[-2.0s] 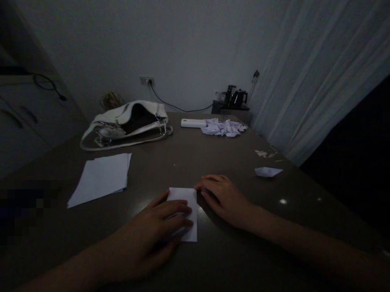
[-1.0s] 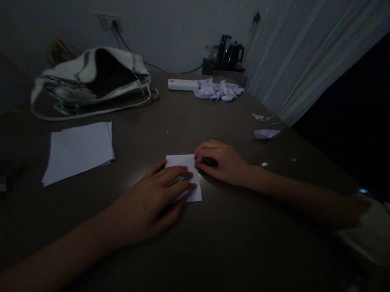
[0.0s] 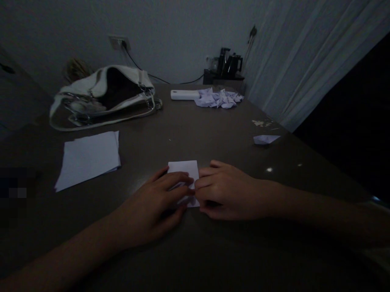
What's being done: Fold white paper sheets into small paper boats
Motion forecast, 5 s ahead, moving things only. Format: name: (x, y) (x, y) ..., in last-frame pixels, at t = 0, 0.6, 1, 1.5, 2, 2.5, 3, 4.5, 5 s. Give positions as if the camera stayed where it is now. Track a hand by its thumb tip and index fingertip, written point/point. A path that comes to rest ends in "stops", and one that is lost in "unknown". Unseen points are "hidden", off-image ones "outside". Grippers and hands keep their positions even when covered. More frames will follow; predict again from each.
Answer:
folded white paper sheet: (184, 183) (185, 183) (185, 183) (186, 184) (185, 183) (185, 183) (186, 183) (185, 192) (183, 194)
left hand: (180, 206)/(195, 199) (179, 205)/(198, 197) (179, 206)/(198, 196) (180, 207)/(199, 196) (179, 205)/(198, 195) (179, 205)/(199, 194) (179, 205)/(198, 195) (190, 223)/(190, 181) (189, 213)/(196, 190)
right hand: (202, 207)/(205, 208) (199, 184)/(199, 184) (196, 161)/(199, 164) (198, 155)/(200, 158) (196, 163)/(199, 158) (200, 174)/(205, 174) (204, 189)/(210, 196) (203, 205)/(202, 198) (192, 200)/(189, 194)

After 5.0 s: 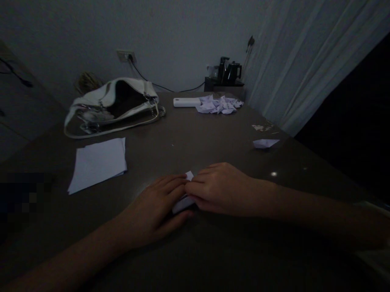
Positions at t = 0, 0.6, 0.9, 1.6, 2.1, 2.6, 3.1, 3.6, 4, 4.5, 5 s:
folded white paper sheet: (185, 195) (187, 192) (185, 194) (182, 195) (179, 195) (180, 194) (183, 196) (189, 200) (189, 204) (195, 200) (196, 200)
left hand: (191, 214)/(197, 192) (179, 195)/(186, 189) (180, 193)/(185, 188) (184, 190)/(179, 190) (180, 187)/(177, 189) (179, 184)/(180, 185) (180, 186)/(182, 189) (184, 192)/(182, 196) (181, 190)/(185, 191) (181, 192)/(187, 192) (183, 203)/(191, 202)
right hand: (193, 202)/(191, 196) (195, 203)/(183, 176) (191, 201)/(187, 177) (189, 181)/(189, 185) (189, 187)/(188, 188) (188, 185)/(193, 185) (189, 184)/(194, 185) (188, 183)/(189, 184) (188, 188)/(190, 187) (189, 184)/(189, 183) (189, 184)/(187, 181)

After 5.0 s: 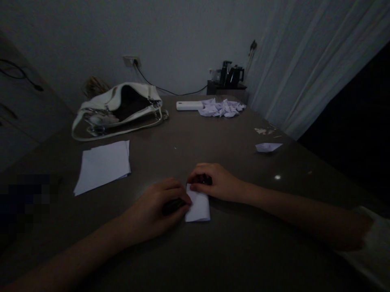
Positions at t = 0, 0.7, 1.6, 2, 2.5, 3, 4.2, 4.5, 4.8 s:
left hand: (185, 206)/(192, 206) (191, 211)/(193, 202) (188, 209)/(197, 198) stops
right hand: (191, 188)/(189, 185) (192, 187)/(191, 186) (203, 191)/(201, 193) (208, 182)/(206, 183) (203, 178)/(204, 180) (206, 185)/(205, 187) (209, 202)/(211, 204) (211, 207)/(211, 209) (210, 207)/(211, 210)

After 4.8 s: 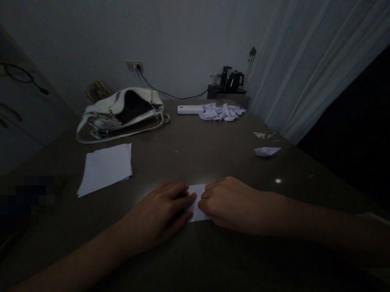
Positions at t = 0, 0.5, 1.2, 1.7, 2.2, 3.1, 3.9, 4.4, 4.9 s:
folded white paper sheet: (197, 203) (197, 202) (197, 204) (197, 204) (196, 205) (196, 205) (198, 204) (197, 204) (197, 235)
left hand: (190, 210)/(198, 202) (190, 211)/(198, 201) (189, 212)/(198, 202) (189, 213)/(198, 201) (189, 213)/(198, 201) (188, 213)/(197, 201) (187, 211)/(198, 198) (190, 218)/(198, 198) (192, 222)/(205, 208)
right hand: (210, 211)/(212, 214) (213, 211)/(214, 212) (210, 204)/(211, 204) (208, 187)/(211, 189) (209, 186)/(210, 187) (206, 181)/(208, 182) (206, 202)/(205, 196) (214, 238)/(210, 230) (190, 264)/(199, 217)

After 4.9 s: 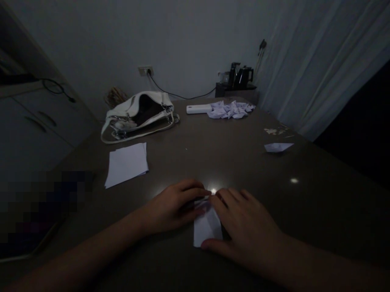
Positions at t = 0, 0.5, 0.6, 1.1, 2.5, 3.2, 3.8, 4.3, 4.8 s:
folded white paper sheet: (207, 222) (214, 215) (214, 215) (219, 219) (220, 219) (215, 219) (213, 217) (212, 221) (204, 216)
left hand: (202, 210)/(214, 198) (194, 201)/(207, 196) (193, 201)/(207, 197) (203, 206)/(207, 203) (203, 209)/(208, 202) (202, 209)/(206, 208) (200, 206)/(200, 206) (199, 207)/(200, 207) (188, 192)/(189, 193)
right hand: (201, 247)/(208, 208) (215, 229)/(209, 194) (216, 225)/(209, 196) (218, 221)/(210, 201) (219, 198)/(215, 201) (216, 221)/(203, 206) (215, 225)/(211, 214) (222, 209)/(212, 214) (235, 208)/(211, 216)

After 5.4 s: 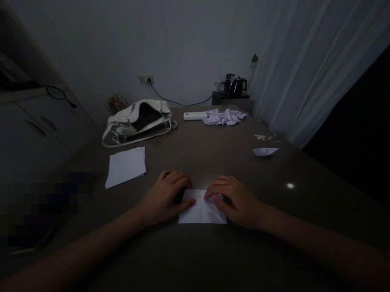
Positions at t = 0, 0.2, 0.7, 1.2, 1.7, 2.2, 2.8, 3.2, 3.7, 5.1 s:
folded white paper sheet: (203, 207) (202, 208) (205, 206) (206, 205) (205, 206) (206, 207) (206, 208) (205, 207) (202, 208) (202, 226)
left hand: (195, 201)/(191, 191) (195, 204)/(194, 196) (196, 209)/(204, 201) (196, 210)/(206, 204) (194, 212)/(205, 206) (195, 213)/(206, 207) (195, 212)/(207, 207) (195, 213)/(207, 207) (196, 201)/(206, 199) (191, 231)/(188, 228)
right hand: (212, 199)/(205, 201) (207, 207)/(202, 194) (208, 205)/(205, 191) (208, 204)/(207, 190) (209, 204)/(206, 190) (210, 205)/(203, 192) (209, 206)/(202, 192) (208, 205)/(202, 193) (203, 207)/(204, 192) (202, 230)/(198, 207)

